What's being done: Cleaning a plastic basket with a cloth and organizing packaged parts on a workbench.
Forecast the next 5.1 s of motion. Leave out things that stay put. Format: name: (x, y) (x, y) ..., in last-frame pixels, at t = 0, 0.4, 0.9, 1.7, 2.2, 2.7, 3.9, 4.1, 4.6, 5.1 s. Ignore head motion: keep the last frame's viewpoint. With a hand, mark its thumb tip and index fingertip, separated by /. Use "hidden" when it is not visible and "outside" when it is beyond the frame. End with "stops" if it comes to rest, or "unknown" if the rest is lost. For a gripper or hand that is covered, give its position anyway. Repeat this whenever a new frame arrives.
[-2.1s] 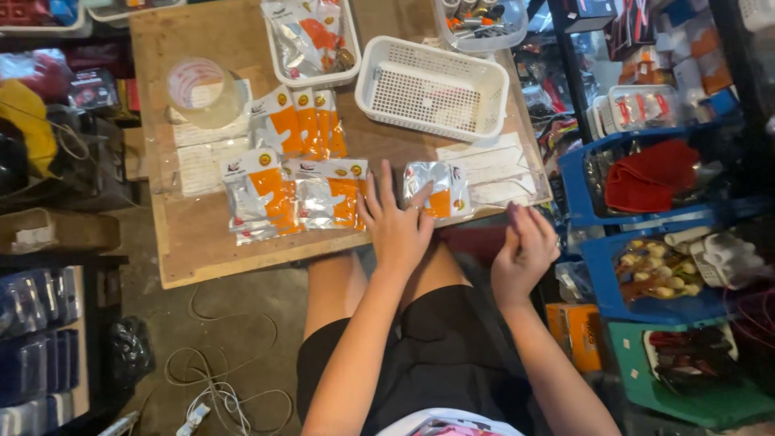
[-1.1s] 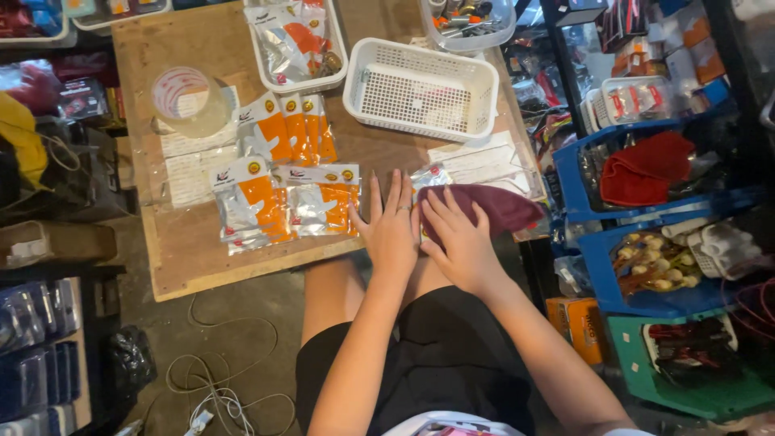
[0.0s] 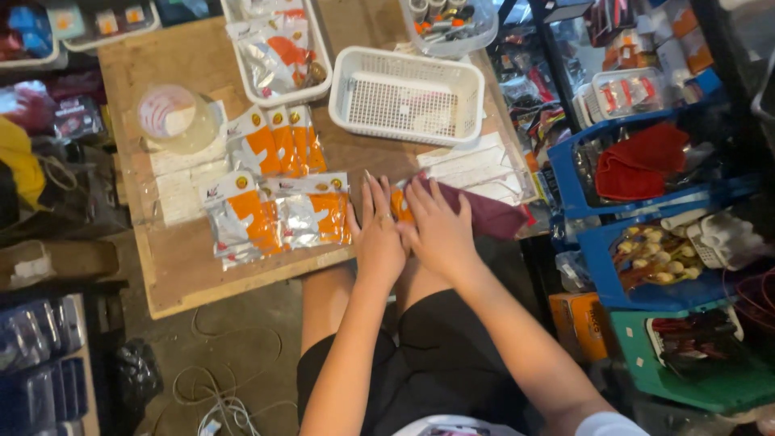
left hand: (405, 229)/(380, 180) (407, 231)/(380, 181) (408, 229)/(383, 180) (415, 222)/(376, 181) (411, 215)/(386, 184) (426, 228)/(391, 192) (391, 228)/(397, 191) (410, 229)/(399, 191) stops
right hand: (399, 228)/(408, 189) (390, 238)/(396, 199) (398, 237)/(399, 197) (408, 221)/(423, 177) (419, 239)/(440, 196) (439, 218)/(445, 191) (395, 203)/(411, 163) (410, 228)/(420, 182) (404, 213)/(419, 172) (415, 228)/(434, 186)

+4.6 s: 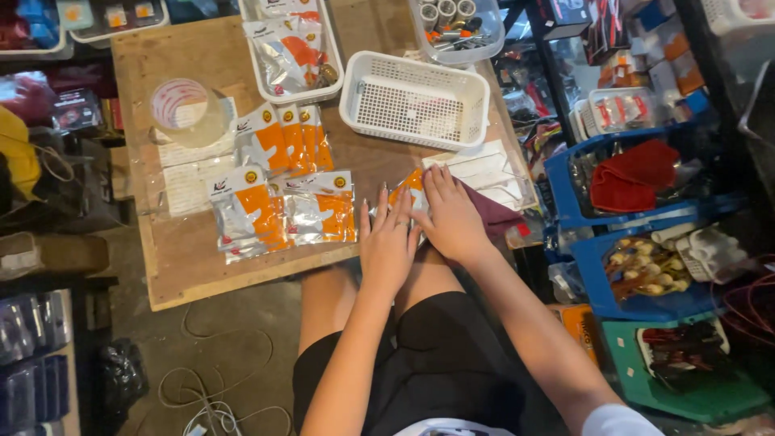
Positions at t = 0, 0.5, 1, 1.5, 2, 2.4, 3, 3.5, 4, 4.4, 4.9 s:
silver and orange foil packet: (412, 196) (418, 206) (423, 205) (422, 203) (419, 201) (423, 204) (407, 198) (409, 207) (384, 208) (411, 195) (401, 194)
maroon cloth: (488, 212) (496, 216) (484, 217) (467, 212) (458, 206) (463, 220) (478, 207) (454, 229) (483, 226) (479, 236) (473, 228)
left hand: (419, 226)/(408, 190) (421, 229)/(409, 190) (423, 225)/(409, 188) (422, 224)/(408, 187) (421, 223)/(408, 187) (421, 223)/(407, 188) (408, 223)/(402, 185) (406, 234)/(400, 199) stops
right hand: (412, 213)/(428, 173) (422, 227)/(442, 188) (434, 239)/(447, 200) (438, 243)/(448, 206) (432, 217)/(437, 191) (446, 244)/(448, 211) (418, 208)/(418, 176) (425, 243)/(428, 216) (401, 189)/(400, 176) (410, 251)/(417, 210) (398, 236)/(407, 193)

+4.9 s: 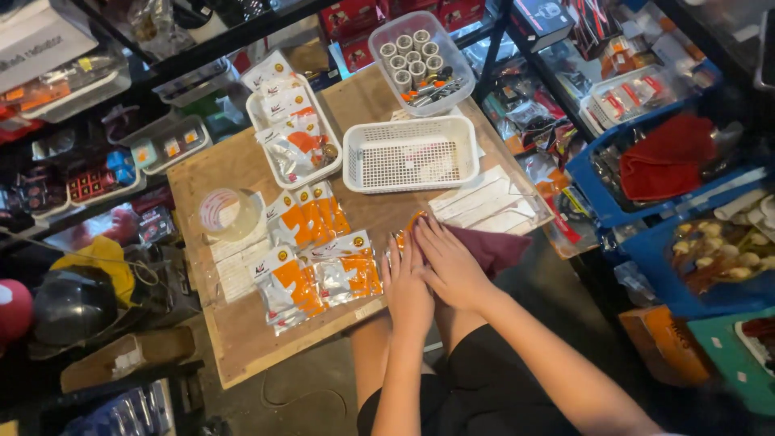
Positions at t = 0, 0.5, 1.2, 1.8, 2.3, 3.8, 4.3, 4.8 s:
silver and orange foil packet: (413, 230) (412, 229) (404, 221) (418, 222) (431, 232) (353, 217) (359, 210) (369, 232)
maroon cloth: (488, 248) (489, 242) (489, 240) (469, 248) (466, 242) (459, 238) (457, 238) (457, 244)
left hand: (428, 269)/(416, 236) (425, 266)/(412, 234) (419, 255)/(404, 225) (424, 253)/(407, 226) (465, 282)/(419, 230) (343, 222)/(346, 233) (372, 224)/(310, 193) (349, 246)/(324, 223)
right hand: (418, 271)/(417, 229) (426, 257)/(421, 219) (417, 249)/(410, 213) (428, 287)/(424, 243) (444, 218)/(464, 181) (455, 214)/(457, 205) (459, 218)/(460, 206) (457, 222)/(461, 206)

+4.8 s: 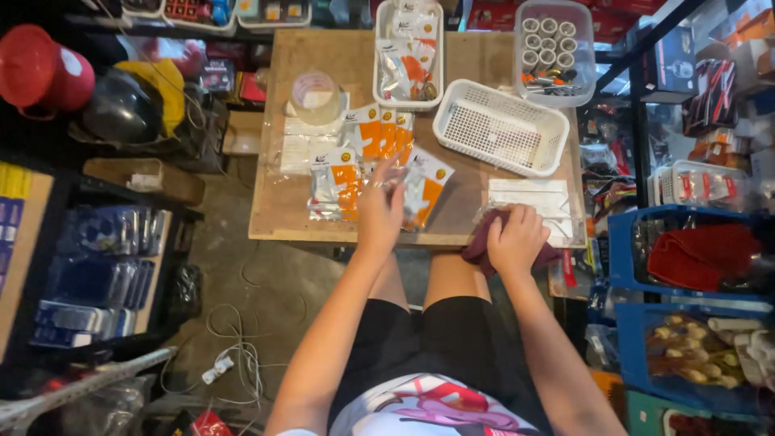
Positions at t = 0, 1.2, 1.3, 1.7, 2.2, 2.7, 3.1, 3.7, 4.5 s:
silver and orange foil packet: (420, 188) (396, 192) (398, 191) (387, 195) stops
white perforated plastic basket: (500, 128) (500, 128) (500, 128) (500, 128) (498, 144) (498, 174) (496, 178) (500, 174) (507, 176)
left hand: (405, 187)/(397, 155) (401, 204)/(396, 174) (407, 207)/(399, 174) (436, 220)/(438, 189) (482, 188)/(492, 174) (463, 171)/(459, 167) (500, 182)/(496, 178) (481, 187)/(477, 169) (349, 141)/(341, 124)

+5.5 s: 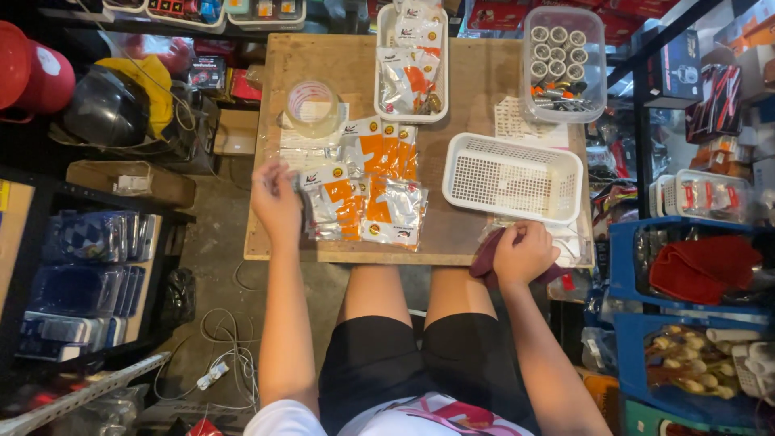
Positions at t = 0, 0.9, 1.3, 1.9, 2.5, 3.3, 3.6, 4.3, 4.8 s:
maroon cloth: (489, 256) (479, 264) (561, 292) (550, 230) (547, 241) (527, 253) (534, 248) (549, 264) (547, 273)
white perforated plastic basket: (512, 179) (506, 187) (493, 212) (487, 215) (489, 216) (509, 224) (502, 223) stops
left hand: (283, 177)/(276, 161) (471, 221)/(476, 215) (462, 250)/(466, 241) (460, 187)/(457, 184) (465, 188)/(462, 187) (474, 191)/(474, 185) (474, 191)/(471, 188) (481, 190)/(463, 196) (480, 192)/(467, 197)
right hand: (513, 228)/(515, 227) (477, 257)/(489, 255) (637, 290)/(634, 296) (496, 206)/(523, 180) (506, 194)/(512, 186) (439, 254)/(435, 254) (469, 250)/(469, 250) (551, 201)/(565, 181) (568, 244)/(577, 224)

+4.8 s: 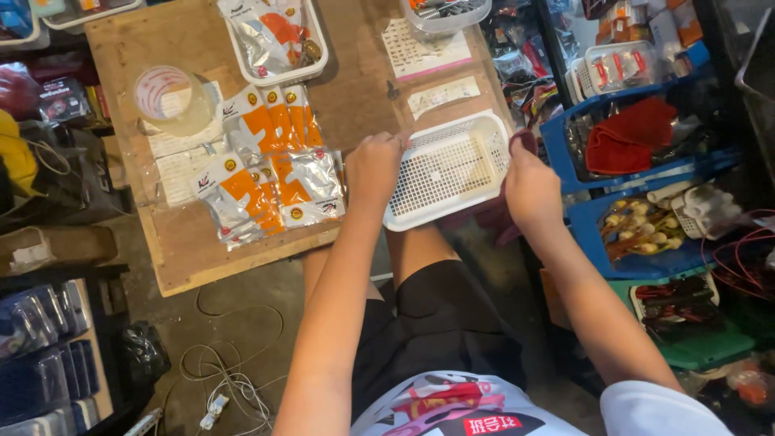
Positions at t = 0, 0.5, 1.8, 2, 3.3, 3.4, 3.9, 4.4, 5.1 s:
maroon cloth: (503, 200) (493, 160) (511, 143) (503, 216) (496, 201) (494, 202) (491, 205) (495, 211) (499, 207)
left hand: (410, 144)/(400, 154) (410, 144)/(402, 153) (410, 141)/(401, 150) (408, 140)/(401, 148) (411, 138)/(407, 135) (412, 137)/(405, 136) (412, 136)/(406, 138) (408, 135)/(402, 137) (412, 132)/(402, 145)
right hand: (512, 165)/(515, 142) (503, 179)/(490, 154) (523, 176)/(500, 140) (530, 205)/(510, 167) (519, 157)/(495, 126) (524, 168)/(498, 138) (519, 156)/(495, 129) (529, 192)/(507, 160) (534, 183)/(508, 152)

